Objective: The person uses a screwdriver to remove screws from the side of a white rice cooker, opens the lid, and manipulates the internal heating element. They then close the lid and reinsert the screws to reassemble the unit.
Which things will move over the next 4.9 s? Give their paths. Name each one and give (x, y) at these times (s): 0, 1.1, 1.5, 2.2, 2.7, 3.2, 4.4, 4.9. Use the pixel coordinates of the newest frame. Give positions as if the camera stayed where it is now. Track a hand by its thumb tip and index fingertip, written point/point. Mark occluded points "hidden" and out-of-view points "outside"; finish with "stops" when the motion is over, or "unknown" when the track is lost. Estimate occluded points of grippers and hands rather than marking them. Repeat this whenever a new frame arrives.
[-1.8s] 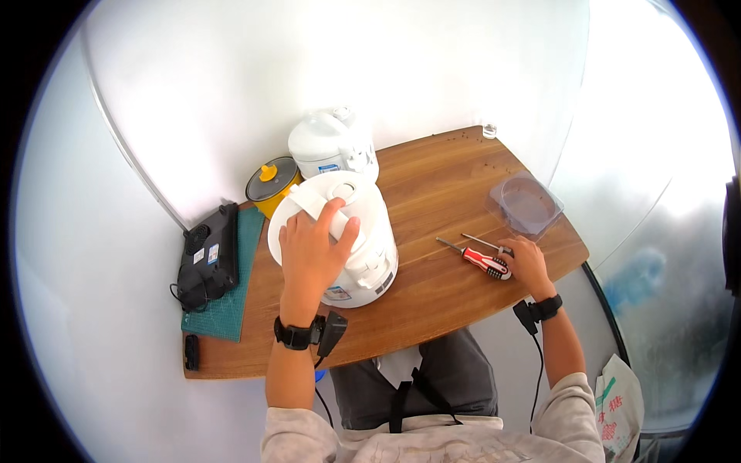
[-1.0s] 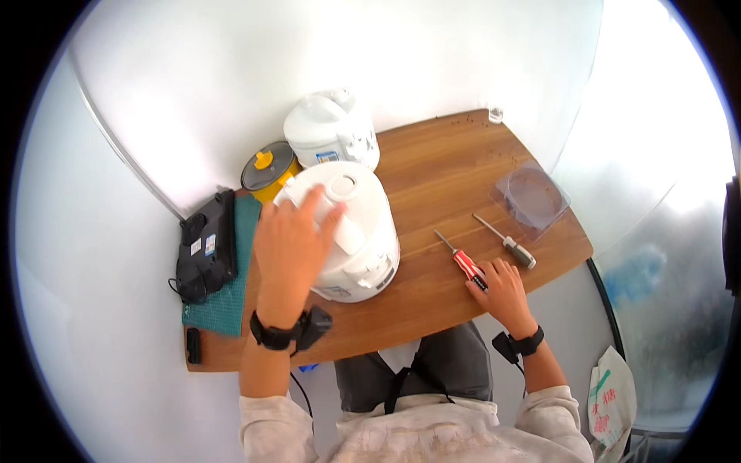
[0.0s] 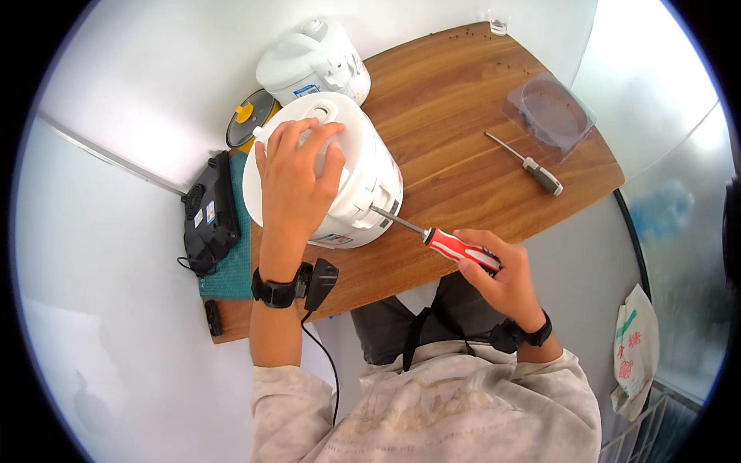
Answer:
stars-and-stripes screwdriver: (450, 245) (451, 250) (452, 238) (450, 231) (451, 224) (450, 228) (452, 234) (453, 227)
right hand: (460, 261)/(459, 234) (472, 267)/(469, 244) (469, 249)/(481, 237) (469, 253)/(489, 227) (474, 250)/(495, 216) (470, 254)/(495, 214) (470, 258)/(497, 220) (476, 243)/(497, 215)

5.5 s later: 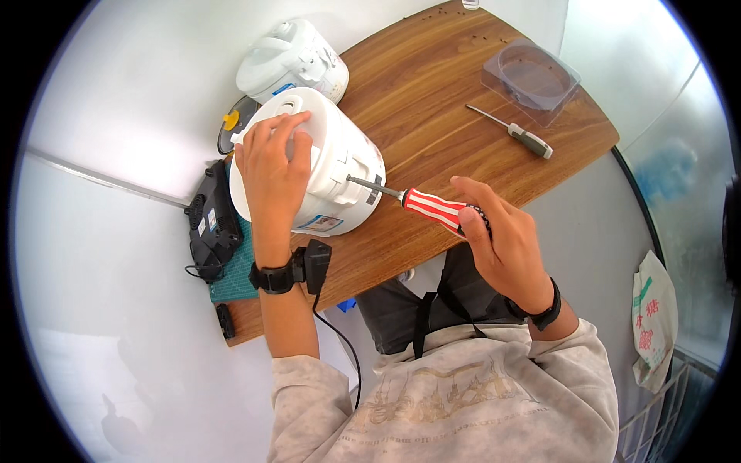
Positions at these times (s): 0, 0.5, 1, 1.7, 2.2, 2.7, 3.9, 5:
stars-and-stripes screwdriver: (431, 207) (430, 210) (429, 208) (411, 224) (377, 177) (371, 184) (401, 169) (466, 156)
right hand: (452, 224)/(457, 196) (446, 232)/(448, 200) (453, 233)/(443, 208) (425, 233)/(403, 213) (353, 177)/(366, 179) (356, 188)/(362, 173) (396, 175)/(410, 165) (472, 168)/(471, 144)

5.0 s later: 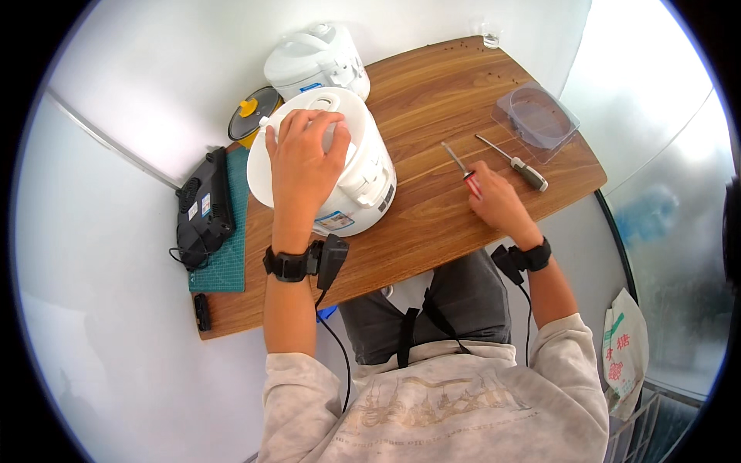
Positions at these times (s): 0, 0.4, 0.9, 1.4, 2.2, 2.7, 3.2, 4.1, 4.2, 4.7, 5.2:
white rice cooker with hinged lid: (342, 166) (340, 166) (338, 166) (338, 166) (339, 167) (339, 167) (339, 176) (320, 175) (319, 174) (314, 182) (312, 188)
stars-and-stripes screwdriver: (470, 181) (448, 186) (461, 193) stops
small white plastic hinge cover: (369, 186) (369, 187) (372, 183) (385, 199) (462, 151) (460, 154) (469, 160) stops
left hand: (341, 128)/(339, 122) (341, 128)/(338, 122) (342, 127)/(338, 121) (343, 130)/(340, 124) (343, 130)/(337, 124) (337, 129)/(326, 131) (319, 125)/(314, 140) (279, 105)/(283, 123) (280, 106)/(283, 122) (271, 129)/(276, 109) (279, 168)/(276, 121)
right hand: (473, 192)/(474, 171) (448, 200)/(451, 171) (352, 206)/(380, 143) (368, 222)/(388, 171) (458, 165)/(466, 146) (447, 164)/(455, 135) (382, 228)/(401, 157) (377, 208)/(398, 162) (376, 207)/(396, 162) (394, 215)/(409, 171) (382, 250)/(384, 207)

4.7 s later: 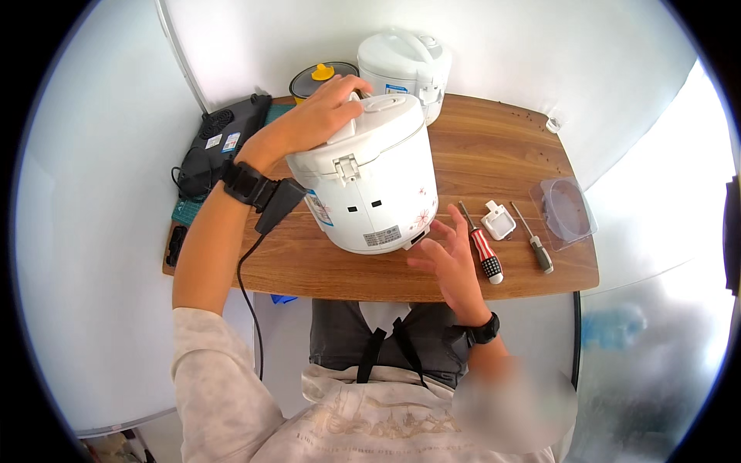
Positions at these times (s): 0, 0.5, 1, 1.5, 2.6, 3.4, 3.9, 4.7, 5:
white rice cooker with hinged lid: (366, 176) (364, 182) (367, 183) (366, 178) (356, 190) (357, 202) (361, 173) (346, 153) (334, 124)
stars-and-stripes screwdriver: (483, 247) (483, 247) (483, 247) (483, 247) (483, 247) (480, 241) (479, 251) (498, 248) (518, 164)
left hand: (355, 106)/(364, 90) (345, 148)/(360, 101) (362, 126)/(360, 108) (326, 110)/(341, 70) (176, 240)/(169, 213) (193, 123)/(192, 89) (198, 172)/(192, 152) (223, 212)/(223, 193) (224, 193)/(240, 137)
right hand: (422, 241)/(448, 207) (400, 268)/(411, 228) (388, 276)/(400, 233) (399, 278)/(396, 244) (407, 276)/(400, 233) (481, 267)/(492, 248) (484, 279)/(491, 254) (509, 267)/(512, 243) (542, 159)/(550, 144)

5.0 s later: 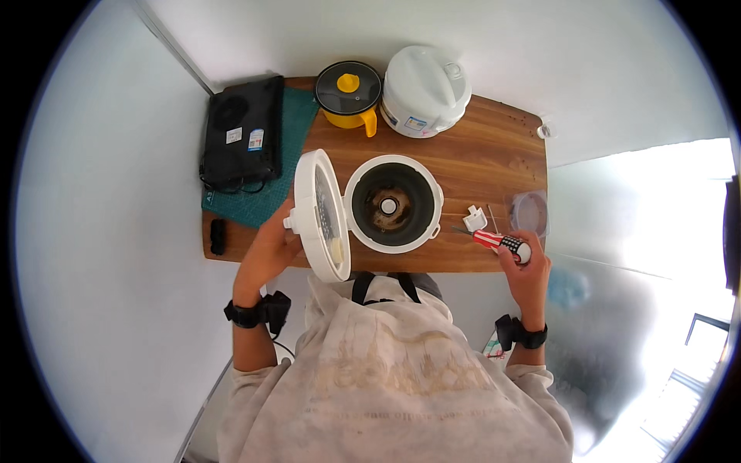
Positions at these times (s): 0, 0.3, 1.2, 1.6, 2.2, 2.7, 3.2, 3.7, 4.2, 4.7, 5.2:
stars-and-stripes screwdriver: (490, 240) (439, 226) (400, 220) (397, 221) (396, 232) (394, 232) (394, 236) (402, 235) (400, 232) stops
left hand: (302, 236)/(306, 193) (270, 198)/(273, 173) (325, 201)/(325, 182) (325, 201)/(325, 183) (325, 202)/(325, 181) (328, 202)/(327, 183) (329, 200)/(326, 180) (330, 200)/(325, 181) (331, 199)/(327, 179) (330, 201)/(329, 181) (321, 205)/(327, 180)
right hand: (501, 248)/(512, 235) (442, 229)/(458, 217) (400, 224)/(402, 208) (397, 230)/(394, 212) (400, 240)/(393, 227) (399, 240)/(392, 226) (407, 245)/(391, 238) (406, 242)/(399, 230) (397, 232)/(411, 222) (385, 227)/(400, 219) (388, 229)/(398, 222)

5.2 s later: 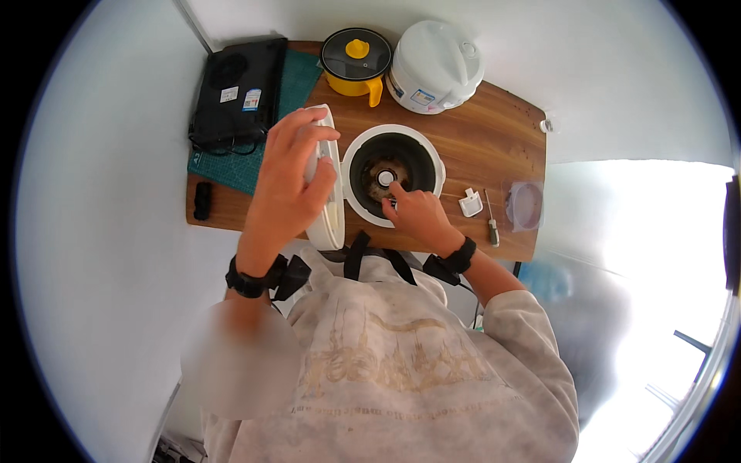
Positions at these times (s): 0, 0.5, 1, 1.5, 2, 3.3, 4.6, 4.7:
white rice cooker with hinged lid: (384, 177) (401, 176) (402, 174) (400, 172) (408, 171) (404, 174) (392, 175) (392, 176)
left hand: (322, 165)/(332, 138) (306, 163)/(315, 128) (305, 164)/(318, 128) (300, 165)/(312, 129) (283, 138)/(303, 119) (289, 139)/(302, 120) (296, 145)/(308, 120) (296, 145)/(309, 120)
right hand: (385, 202)/(395, 196) (375, 204)/(383, 200) (386, 215)/(385, 198) (375, 217)/(377, 197) (383, 212)/(391, 199) (390, 211)/(389, 195) (394, 218)/(397, 199) (389, 218)/(396, 196)

